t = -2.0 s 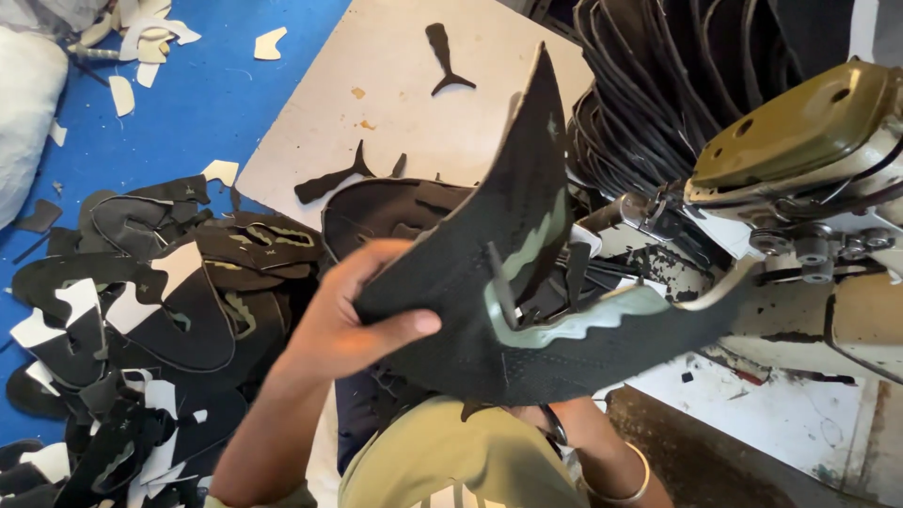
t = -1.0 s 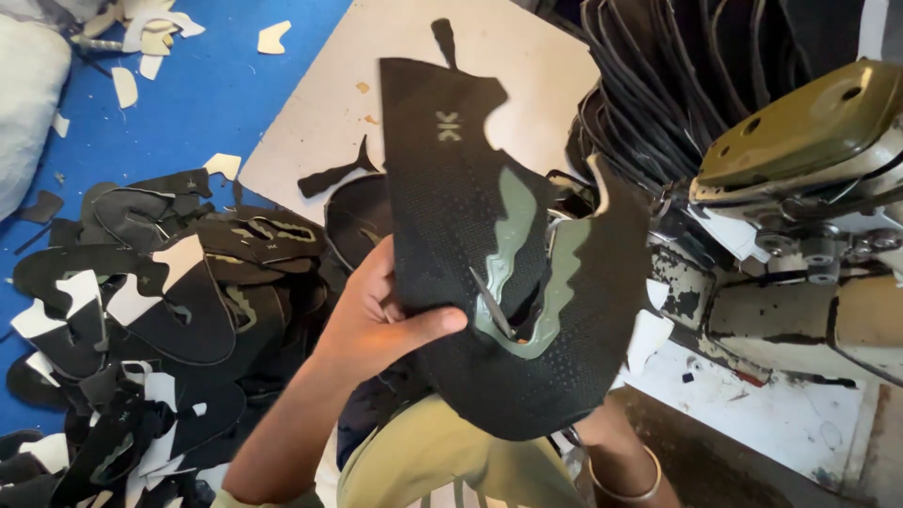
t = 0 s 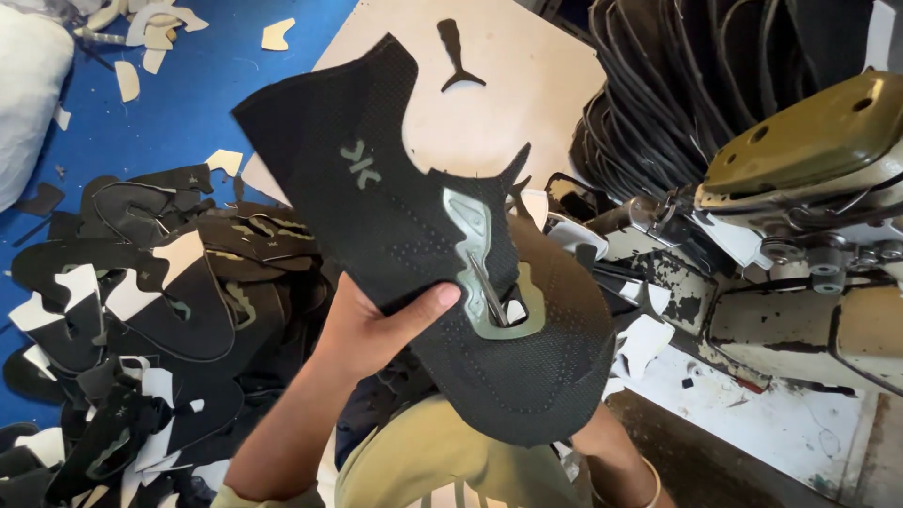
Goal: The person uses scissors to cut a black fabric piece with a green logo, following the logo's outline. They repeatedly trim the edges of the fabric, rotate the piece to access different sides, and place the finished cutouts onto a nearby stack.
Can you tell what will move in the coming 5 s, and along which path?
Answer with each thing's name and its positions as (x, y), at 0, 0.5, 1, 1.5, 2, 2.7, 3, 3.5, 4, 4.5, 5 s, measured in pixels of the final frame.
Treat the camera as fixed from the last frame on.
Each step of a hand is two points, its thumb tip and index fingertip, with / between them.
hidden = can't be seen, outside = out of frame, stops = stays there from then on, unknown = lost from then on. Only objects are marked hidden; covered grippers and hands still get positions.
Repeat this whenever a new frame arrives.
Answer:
metal scissors: (505, 322) (530, 327) (515, 335) (516, 343) (520, 345) (532, 319) (533, 319) (531, 336) (533, 319) (532, 309) (523, 314)
black shoe upper with green logo: (444, 261) (460, 295) (450, 292) (456, 295) (462, 304) (469, 302) (474, 303) (474, 316) (476, 303) (479, 324) (463, 326)
left hand: (450, 295)/(450, 264) (479, 319)/(480, 293) (447, 287)/(446, 264) (465, 301)/(462, 285) (466, 305)/(466, 291) (481, 310)/(481, 282) (477, 302)/(481, 274) (465, 298)/(465, 284) (461, 295)/(461, 278) (451, 287)/(447, 271) (439, 290)/(441, 278)
right hand: outside/(536, 468) (540, 486)/(533, 445) (508, 373)/(501, 333) (522, 379)/(507, 351) (539, 380)/(509, 365) (529, 441)/(515, 408) (523, 474)/(514, 437) (517, 477)/(517, 430) (509, 377)/(517, 333) (500, 456)/(496, 407) (531, 453)/(510, 409)

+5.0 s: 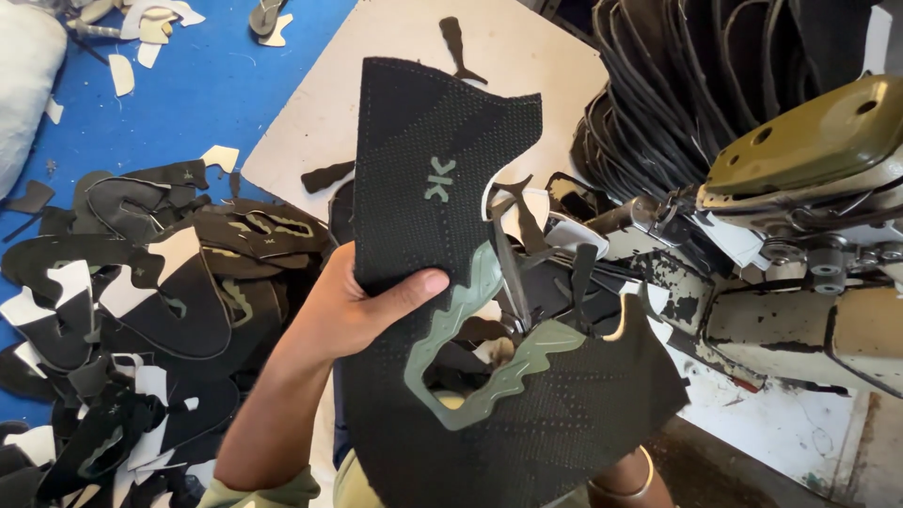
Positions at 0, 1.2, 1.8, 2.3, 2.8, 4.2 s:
metal scissors: (518, 308) (497, 332) (507, 323) (630, 320) (689, 386) (529, 391)
black shoe upper with green logo: (459, 317) (144, 280) (197, 268) stops
black shoe upper with green logo: hidden (412, 251) (413, 241) (507, 251) (525, 310) (401, 207)
left hand: (435, 282)/(437, 271) (88, 275)/(40, 262) (354, 249)/(340, 238) (509, 326)/(522, 320) (462, 291)/(433, 215) (430, 287)/(421, 255)
right hand: (525, 445)/(505, 402) (499, 384)/(501, 397) (502, 370)/(510, 387) (493, 361)/(527, 311) (556, 347)/(587, 307) (503, 406)/(479, 355)

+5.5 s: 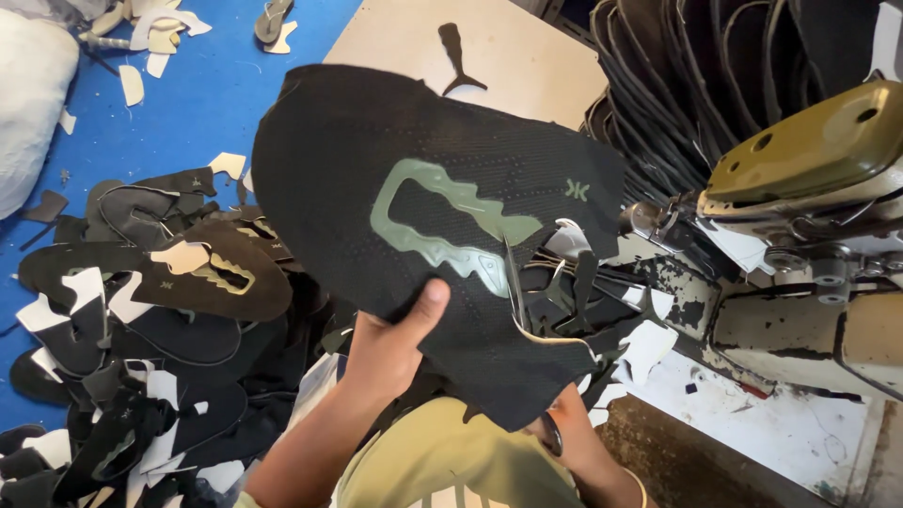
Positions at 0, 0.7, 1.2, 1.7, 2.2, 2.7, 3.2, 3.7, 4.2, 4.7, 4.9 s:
metal scissors: (522, 322) (514, 315) (525, 329) (522, 362) (511, 366) (516, 371) (515, 372) (519, 372) stops
black shoe upper with green logo: (437, 226) (424, 236) (448, 252) (454, 250) (449, 257) (474, 279) (475, 288) (485, 298) (483, 288) (482, 309) (483, 309)
left hand: (440, 293)/(443, 276) (430, 293)/(428, 273) (451, 312)/(451, 291) (424, 292)/(423, 261) (421, 284)/(424, 259) (445, 305)/(444, 269) (446, 308)/(448, 267) (460, 328)/(462, 293) (459, 313)/(457, 277) (461, 317)/(461, 266) (465, 323)/(469, 269)
right hand: (505, 407)/(506, 343) (518, 385)/(505, 357) (479, 379)/(465, 353) (511, 405)/(495, 401) (499, 421)/(520, 428) (501, 424)/(498, 415) (503, 422)/(521, 426) (505, 428)/(513, 417) (506, 413)/(509, 418) (508, 420)/(511, 414) (503, 424)/(495, 396)

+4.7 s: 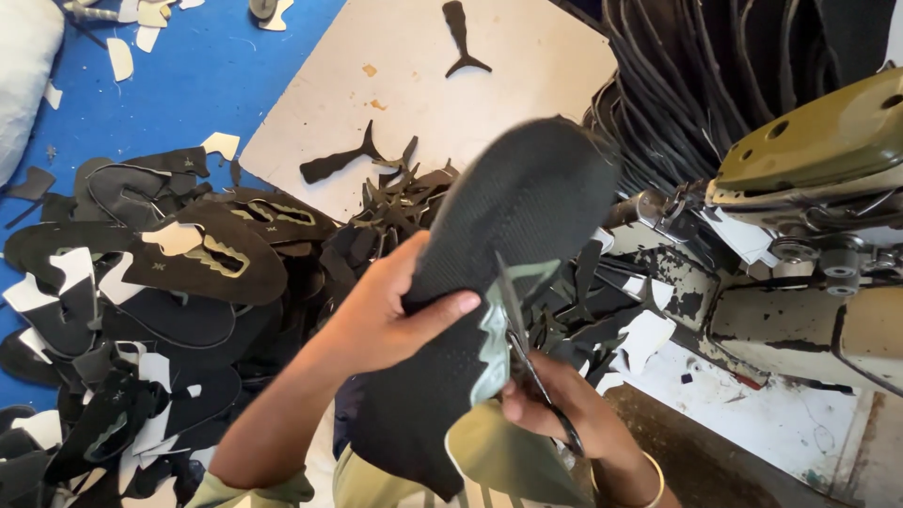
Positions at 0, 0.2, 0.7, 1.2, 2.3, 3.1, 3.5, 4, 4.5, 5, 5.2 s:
metal scissors: (523, 353) (524, 353) (536, 328) (532, 332) (532, 316) (524, 321) (533, 308) (538, 298) (504, 328) (508, 332) (503, 336)
black shoe upper with green logo: (487, 289) (488, 289) (494, 268) (496, 283) (505, 260) (501, 286) (514, 297) (525, 283) (501, 302) (514, 293) (509, 292)
left hand: (465, 297)/(466, 245) (468, 303)/(474, 248) (469, 288)/(465, 239) (477, 286)/(474, 235) (460, 269)/(463, 217) (452, 298)/(457, 225) (464, 319)/(468, 276) (478, 328)/(472, 281) (439, 307)/(421, 264) (445, 307)/(435, 252) (447, 298)/(439, 234)
right hand: (508, 402)/(510, 396) (503, 406)/(494, 378) (516, 386)/(493, 361) (514, 385)/(496, 346) (524, 381)/(498, 345) (527, 371)/(501, 329) (546, 431)/(519, 381) (488, 385)/(476, 370) (498, 398)/(492, 370) (530, 419)/(518, 394) (532, 406)/(518, 382)

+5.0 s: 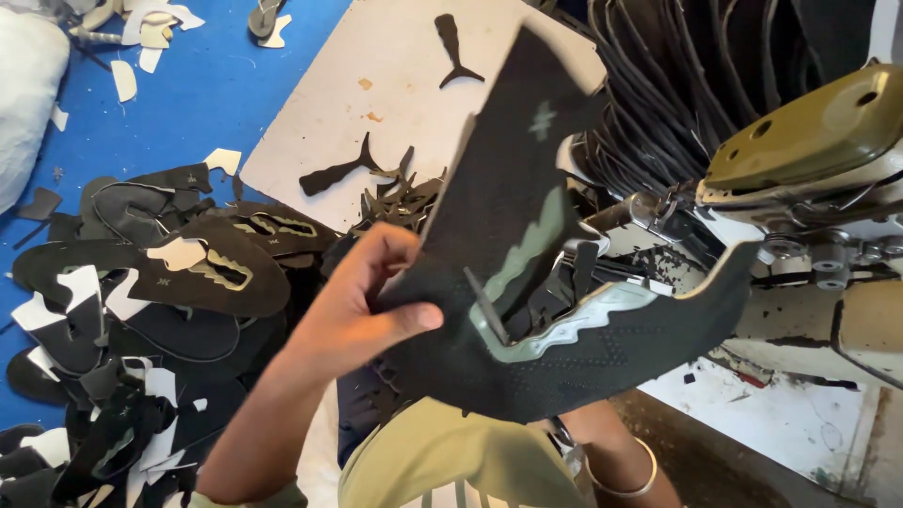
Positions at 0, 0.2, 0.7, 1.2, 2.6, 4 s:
metal scissors: (508, 343) (503, 347) (502, 342) (500, 343) (503, 345) (505, 320)
black shoe upper with green logo: (508, 303) (503, 302) (503, 309) (487, 288) (531, 268) (478, 262)
left hand: (441, 319)/(430, 265) (443, 309)/(433, 248) (447, 308)/(420, 258) (427, 309)/(380, 244) (447, 318)/(444, 252) (455, 315)/(451, 253)
right hand: (532, 429)/(520, 405) (535, 417)/(520, 392) (522, 413)/(513, 382) (509, 424)/(496, 394) (511, 415)/(501, 395) (523, 459)/(532, 451)

